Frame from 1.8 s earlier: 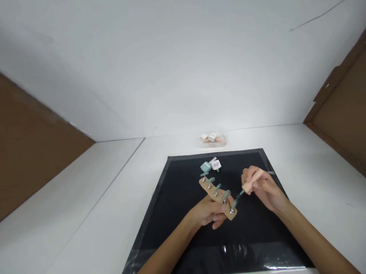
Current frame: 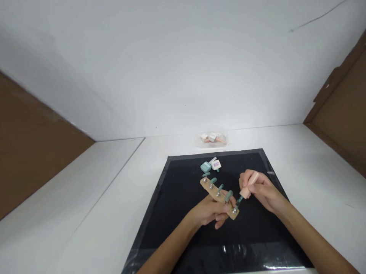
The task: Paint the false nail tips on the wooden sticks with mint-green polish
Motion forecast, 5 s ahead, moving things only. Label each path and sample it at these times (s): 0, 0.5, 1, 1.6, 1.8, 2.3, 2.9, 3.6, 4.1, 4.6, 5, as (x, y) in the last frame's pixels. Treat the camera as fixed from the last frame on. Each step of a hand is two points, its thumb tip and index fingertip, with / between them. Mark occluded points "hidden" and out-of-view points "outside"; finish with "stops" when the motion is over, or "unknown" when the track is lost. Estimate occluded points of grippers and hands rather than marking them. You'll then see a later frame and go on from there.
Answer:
wooden stand with mint-green false nail tips: (220, 198) (220, 197) (221, 200) (222, 202) (223, 204) (223, 202) (225, 205) (214, 193) (215, 193) (216, 195) (217, 197)
nail polish brush with peach handle: (248, 187) (250, 179) (252, 186) (249, 184) (249, 183) (250, 186) (249, 182) (250, 175) (247, 182) (248, 180) (249, 178)
left hand: (229, 209)/(233, 206) (242, 210)/(239, 205) (237, 208)/(239, 205) (238, 208)/(241, 205) (237, 210)/(241, 207) (238, 207)/(240, 204) (238, 211)/(240, 211) (233, 199)/(231, 191) (232, 201)/(231, 193) (233, 206)/(233, 196) (233, 211)/(234, 200)
right hand: (247, 186)/(246, 188) (245, 174)/(249, 180) (242, 178)/(257, 191) (240, 176)/(254, 190) (241, 174)/(254, 189) (239, 178)/(257, 191) (240, 174)/(255, 188) (250, 177)/(245, 173) (246, 184)/(242, 184) (246, 182)/(245, 184) (248, 177)/(246, 181)

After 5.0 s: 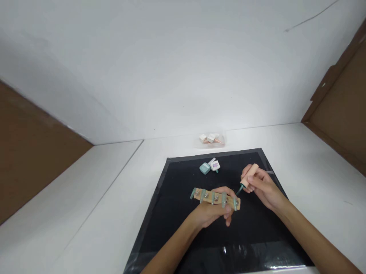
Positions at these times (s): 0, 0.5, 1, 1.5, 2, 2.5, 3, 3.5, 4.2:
wooden stand with mint-green false nail tips: (216, 198) (218, 197) (219, 197) (219, 198) (222, 196) (225, 200) stops
nail polish brush with peach handle: (248, 177) (247, 181) (248, 180) (246, 177) (246, 180) (243, 179) (246, 184) stops
left hand: (233, 211)/(234, 200) (237, 210)/(238, 201) (238, 210)/(238, 201) (238, 211)/(238, 203) (240, 207)/(240, 201) (244, 212)/(244, 206) (245, 212)/(241, 203) (245, 213)/(242, 205) (246, 208)/(242, 204)
right hand: (247, 176)/(245, 180) (242, 179)/(246, 185) (244, 176)/(246, 183) (242, 173)/(246, 181) (242, 179)/(246, 187) (239, 178)/(244, 187) (240, 183)/(248, 192) (241, 181)/(249, 191) (239, 184)/(250, 194)

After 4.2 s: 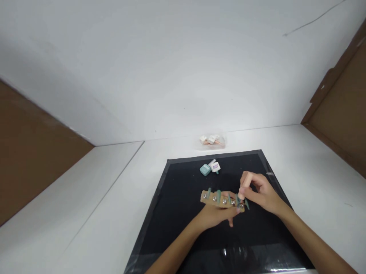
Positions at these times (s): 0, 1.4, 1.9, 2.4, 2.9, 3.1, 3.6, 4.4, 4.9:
wooden stand with mint-green false nail tips: (224, 200) (224, 201) (225, 203) (223, 201) (217, 192) (216, 192) (217, 192) (218, 195) (220, 195)
nail polish brush with peach handle: (245, 187) (246, 183) (243, 181) (246, 179) (248, 170) (248, 175) (246, 178) (244, 182) (242, 184)
left hand: (245, 210)/(241, 206) (246, 213)/(242, 207) (246, 213)/(242, 207) (244, 208)/(242, 201) (232, 194)/(236, 183) (232, 192)/(234, 178) (233, 195)/(236, 180) (236, 199)/(231, 189) (237, 204)/(233, 191)
right hand: (238, 187)/(249, 197) (240, 181)/(248, 192) (237, 180)/(245, 191) (241, 177)/(244, 186) (246, 172)/(240, 173) (241, 175)/(237, 170) (238, 180)/(234, 174) (234, 193)/(232, 181) (231, 195)/(232, 181)

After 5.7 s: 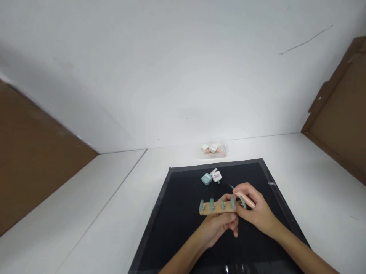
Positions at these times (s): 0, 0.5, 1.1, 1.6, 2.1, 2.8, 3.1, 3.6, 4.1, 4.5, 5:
wooden stand with mint-green false nail tips: (222, 206) (214, 202) (219, 206) (222, 209) (222, 209) (221, 206) (218, 202) (221, 204) (221, 204) (221, 204) (218, 201)
nail polish brush with peach handle: (244, 198) (254, 183) (252, 187) (244, 195) (244, 196) (256, 191) (254, 204) (249, 206) (249, 207) (248, 208) (250, 210)
left hand: (239, 215)/(236, 203) (230, 202)/(224, 198) (235, 206)/(228, 200) (239, 213)/(233, 205) (237, 211)/(234, 205) (234, 207)/(231, 202) (233, 204)/(227, 194) (236, 206)/(231, 195) (236, 206)/(231, 196) (235, 204)/(231, 196) (231, 200)/(228, 197)
right hand: (235, 205)/(234, 194) (244, 189)/(247, 174) (246, 192)/(243, 193) (238, 202)/(240, 206) (238, 204)/(237, 206) (248, 195)/(243, 195) (247, 196)/(239, 196) (242, 197)/(238, 198) (241, 199)/(237, 200) (241, 199)/(237, 200) (242, 202)/(239, 204)

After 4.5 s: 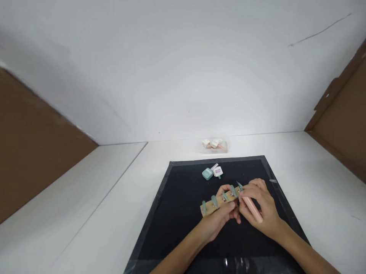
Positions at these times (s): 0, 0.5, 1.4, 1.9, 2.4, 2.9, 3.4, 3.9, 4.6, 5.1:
wooden stand with mint-green false nail tips: (222, 200) (219, 197) (219, 199) (218, 199) (219, 200) (224, 206) (226, 209) stops
nail polish brush with peach handle: (251, 205) (253, 208) (261, 190) (260, 185) (262, 176) (252, 195) (249, 192) (253, 188) (250, 192) (249, 191)
left hand: (237, 201)/(232, 193) (233, 197)/(230, 193) (233, 198)/(229, 190) (232, 200)/(229, 192) (233, 203)/(229, 195) (239, 206)/(234, 203) (241, 210)/(235, 208) (241, 212)/(234, 211) stops
right hand: (244, 197)/(239, 198) (244, 200)/(241, 201) (252, 185)/(252, 181) (249, 179)/(252, 174) (250, 178)/(253, 181) (245, 196)/(245, 204) (241, 193)/(245, 203) (245, 187)/(249, 199) (241, 194)/(246, 204) (241, 191)/(246, 201)

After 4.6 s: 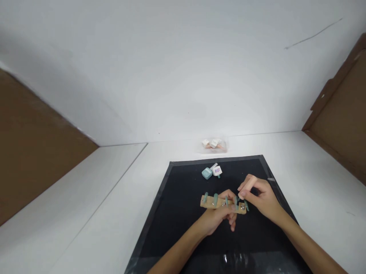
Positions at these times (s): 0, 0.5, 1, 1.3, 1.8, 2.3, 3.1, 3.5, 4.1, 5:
wooden stand with mint-green false nail tips: (224, 204) (224, 205) (223, 205) (225, 204) (225, 206) (224, 206) (225, 211) (227, 210) (228, 213) (225, 208)
nail polish brush with peach handle: (248, 188) (247, 187) (249, 185) (247, 191) (247, 185) (248, 191) (250, 188) (247, 192) (245, 198) (247, 187)
left hand: (240, 206)/(233, 205) (240, 207)/(234, 207) (239, 207)/(233, 207) (241, 206)/(234, 206) (241, 210)/(235, 208) (239, 210)/(235, 209) (243, 219)/(236, 214) (242, 220)/(237, 215) (241, 223)/(239, 219) (238, 216)/(235, 211)
right hand: (239, 190)/(243, 199) (239, 187)/(243, 197) (242, 186)/(245, 196) (238, 195)/(244, 203) (240, 185)/(245, 195) (246, 193)/(246, 196) (246, 189)/(250, 197) (243, 195)/(250, 203) (238, 200)/(249, 207) (241, 186)/(249, 194)

